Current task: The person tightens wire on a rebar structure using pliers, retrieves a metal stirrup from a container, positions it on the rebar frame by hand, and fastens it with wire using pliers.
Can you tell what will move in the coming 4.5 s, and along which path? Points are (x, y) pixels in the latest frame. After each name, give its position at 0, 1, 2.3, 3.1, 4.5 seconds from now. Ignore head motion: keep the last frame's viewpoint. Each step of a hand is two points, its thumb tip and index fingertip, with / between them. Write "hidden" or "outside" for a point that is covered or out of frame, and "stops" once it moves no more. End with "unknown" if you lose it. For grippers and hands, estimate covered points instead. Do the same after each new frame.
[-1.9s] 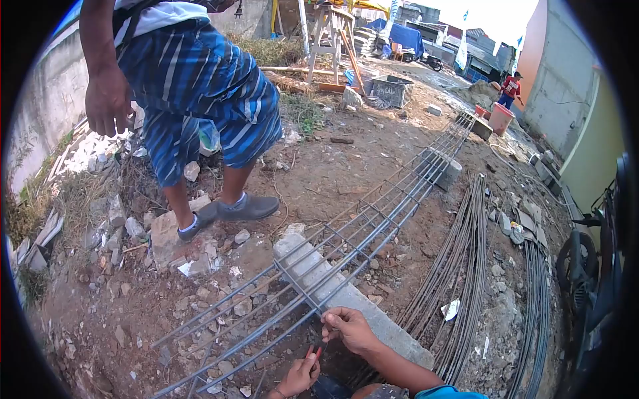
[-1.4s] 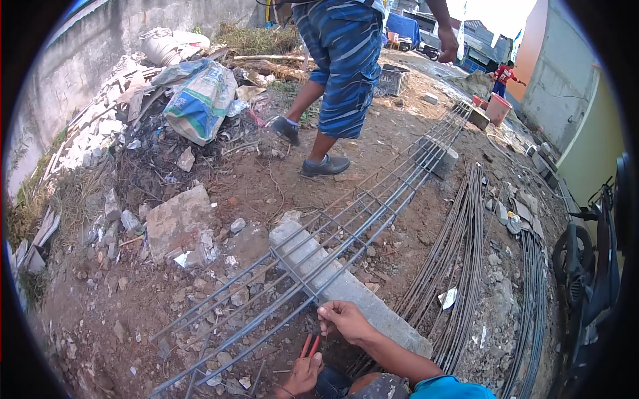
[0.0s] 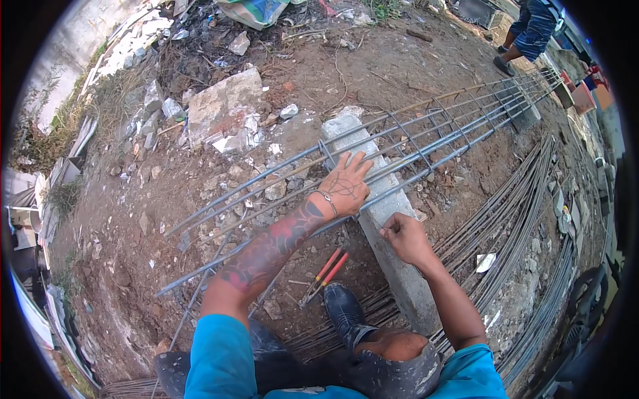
left hand: (359, 200)/(359, 196) (360, 201)/(358, 195) (364, 196)/(361, 194) (365, 186)/(360, 181) (354, 235)/(354, 227)
right hand: (385, 231)/(389, 230) (378, 232)/(377, 237) (373, 228)/(372, 227) (364, 221)/(366, 216) (361, 211)/(358, 216)

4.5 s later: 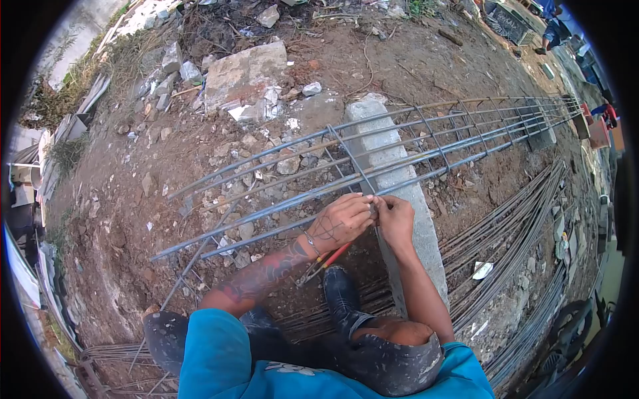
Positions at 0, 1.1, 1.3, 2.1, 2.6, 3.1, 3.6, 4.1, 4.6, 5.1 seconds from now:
thin tie wire: (375, 206) (373, 205) (374, 203) (381, 197) stops
left hand: (368, 220)/(370, 212) (370, 206)/(369, 195) (370, 204)/(368, 196) (377, 201)/(373, 193) (376, 199)/(371, 193) (378, 192)/(381, 203) (369, 196)/(371, 197) (372, 193)/(377, 194) (371, 194)/(371, 189) (373, 197)/(378, 189)
right hand: (377, 198)/(373, 202) (373, 201)/(371, 204) (382, 202)/(399, 188) (384, 199)/(413, 147) (380, 199)/(385, 186) stops

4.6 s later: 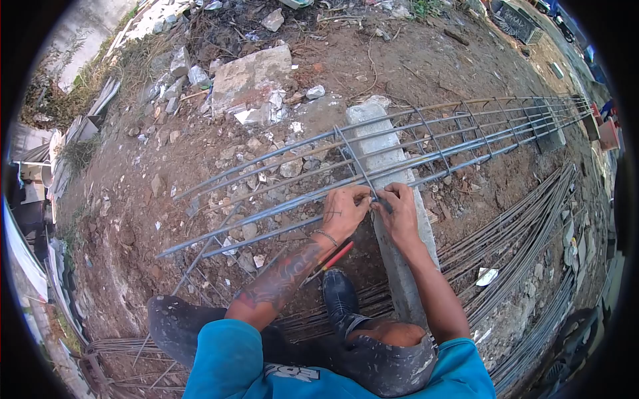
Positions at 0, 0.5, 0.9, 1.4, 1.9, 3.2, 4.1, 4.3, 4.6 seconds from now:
thin tie wire: (374, 200) (375, 198) (375, 205) (366, 218) (390, 209) (378, 202) stops
right hand: (376, 208)/(379, 194) (376, 204)/(378, 192) (379, 215)/(394, 197) (365, 228)/(358, 229) (406, 206)/(403, 226) (390, 208)/(419, 180) (381, 202)/(412, 152) (380, 203)/(409, 160) (381, 204)/(384, 197)

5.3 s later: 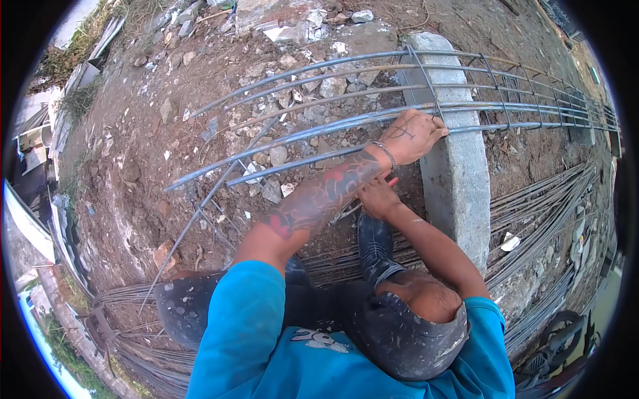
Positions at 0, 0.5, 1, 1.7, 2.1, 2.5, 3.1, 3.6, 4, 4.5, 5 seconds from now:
red-handled pliers: (359, 202) (378, 199) (417, 207) (464, 187) (465, 186) (465, 184) (477, 162) (490, 165) (499, 168) (495, 166) (480, 181)
left hand: (446, 134)/(441, 132) (443, 130)/(437, 130) (444, 128)/(436, 129) (442, 126)/(435, 132) (441, 127)/(431, 134) (441, 128)/(431, 134) (430, 245)/(444, 210) (490, 165)/(490, 154) (500, 193)/(496, 182) (505, 172)/(502, 160) (474, 216)/(498, 179)
right hand: (363, 204)/(358, 193) (358, 207)/(359, 201) (402, 213)/(409, 208) (466, 195)/(460, 186) (464, 189)/(459, 185) (464, 186)/(458, 185) (479, 183)/(486, 175) (508, 211)/(525, 180) (517, 197)/(525, 179) (511, 182)/(531, 172) (478, 220)/(483, 221)

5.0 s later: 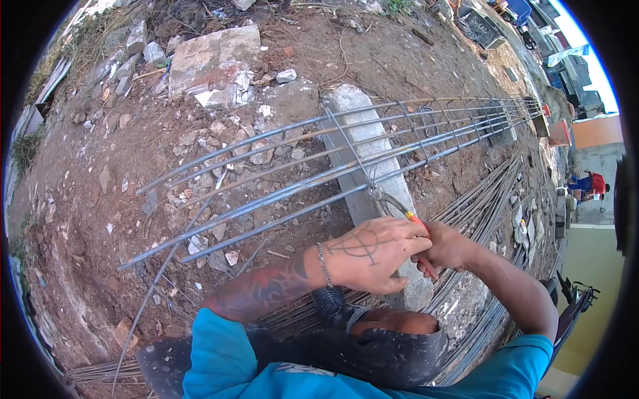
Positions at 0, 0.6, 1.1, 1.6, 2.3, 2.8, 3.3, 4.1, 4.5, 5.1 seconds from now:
red-handled pliers: (407, 220) (404, 221) (381, 239) (403, 228) (413, 216) (414, 224) (416, 227) (421, 215) stops
left hand: (407, 254)/(421, 220) (358, 124)/(343, 104) (357, 124)/(344, 103) (405, 208)/(425, 171) (422, 229)/(420, 215) (429, 229)/(428, 219) (425, 229)/(428, 220) (428, 224)/(433, 212) (431, 224)/(437, 206) (434, 220)/(438, 206)
right hand: (412, 252)/(417, 251) (410, 254)/(417, 254) (376, 260)/(385, 253) (415, 248)/(419, 244) (430, 249)/(431, 235) (426, 257)/(430, 250) (427, 257)/(431, 247) (431, 248)/(440, 228) (437, 233)/(446, 218) (433, 241)/(441, 229)

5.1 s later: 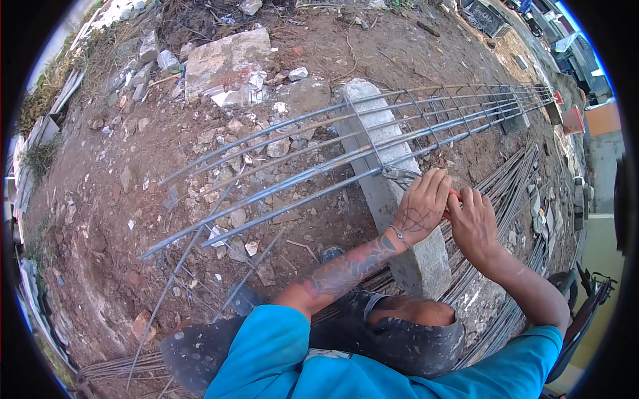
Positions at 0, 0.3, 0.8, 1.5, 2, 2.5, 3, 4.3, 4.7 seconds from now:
red-handled pliers: (434, 195) (431, 208) (433, 198) (441, 220) (435, 237) (446, 224) (451, 225) (435, 222) (435, 222)
thin tie wire: (385, 171) (387, 173) (389, 172) (404, 179) (416, 185) (416, 205) (416, 223) hidden hidden
left hand: (445, 196)/(447, 182) (443, 207)/(443, 201) (440, 200)/(442, 189) (453, 227)/(455, 192) (429, 200)/(431, 190) (410, 230)/(404, 216) (409, 224)/(416, 203) (389, 194)/(395, 204) (316, 104)/(332, 111)
right hand: (447, 219)/(454, 206) (441, 227)/(446, 218) (459, 208)/(461, 188) (455, 241)/(453, 230) (438, 265)/(429, 261) (469, 265)/(461, 258) (443, 243)/(451, 223) (382, 119)/(383, 110) (367, 94)/(379, 71)

